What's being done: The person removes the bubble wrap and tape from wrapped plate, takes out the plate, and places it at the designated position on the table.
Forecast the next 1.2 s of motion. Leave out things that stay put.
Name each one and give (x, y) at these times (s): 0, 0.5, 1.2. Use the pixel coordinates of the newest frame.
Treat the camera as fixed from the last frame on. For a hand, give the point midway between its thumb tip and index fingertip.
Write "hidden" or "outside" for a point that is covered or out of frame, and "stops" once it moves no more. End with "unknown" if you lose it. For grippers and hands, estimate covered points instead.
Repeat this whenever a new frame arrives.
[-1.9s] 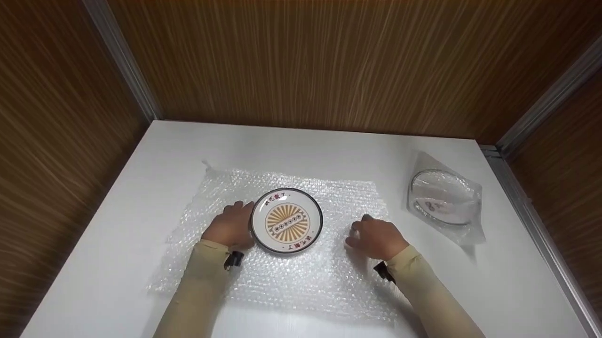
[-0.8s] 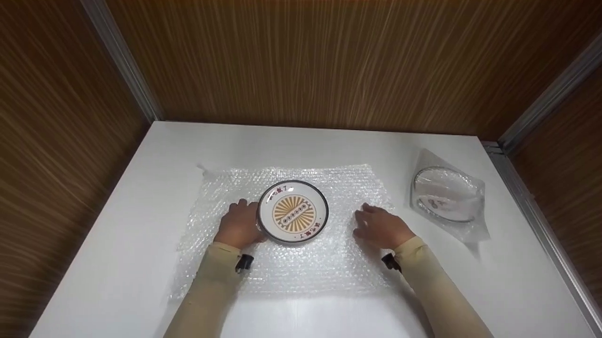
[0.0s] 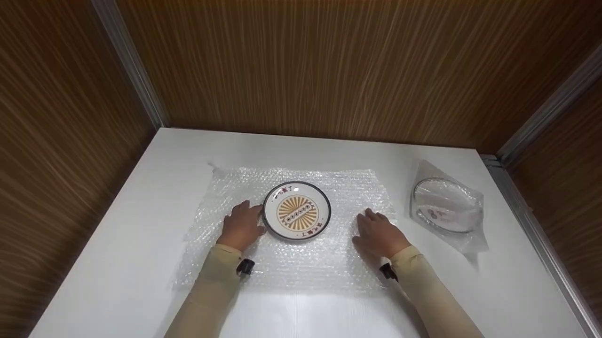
left hand: (267, 216) (279, 184) (296, 198)
right hand: (364, 230) (367, 207) (361, 203)

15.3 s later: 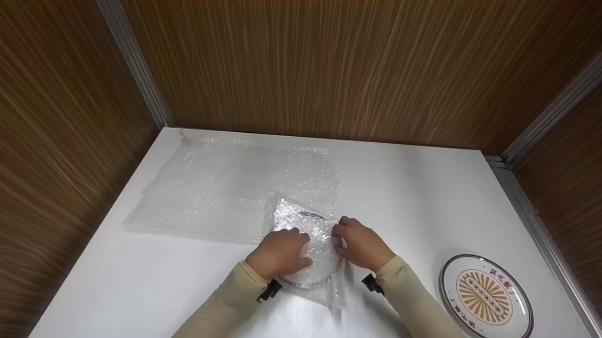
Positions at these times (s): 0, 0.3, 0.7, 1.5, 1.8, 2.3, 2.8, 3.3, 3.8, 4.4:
left hand: (313, 250) (326, 240) (335, 238) (338, 242) (337, 243) (336, 243) (336, 244) (326, 219) (284, 201) (231, 197)
right hand: (340, 241) (341, 242) (342, 242) (340, 243) (345, 243) (346, 244) (344, 244) (339, 232) (322, 255) (323, 275)

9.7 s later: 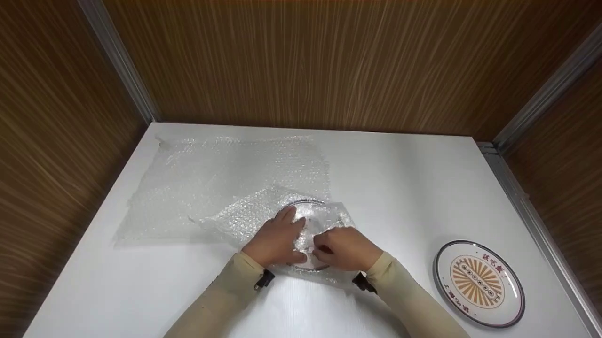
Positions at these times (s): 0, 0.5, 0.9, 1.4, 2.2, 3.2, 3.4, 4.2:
left hand: (310, 236) (310, 236) (311, 236) (311, 236) (311, 236) (311, 235) (309, 232) (288, 246)
right hand: (326, 251) (354, 236) (392, 213) (362, 203) (350, 228) (380, 225) (378, 223) (332, 234)

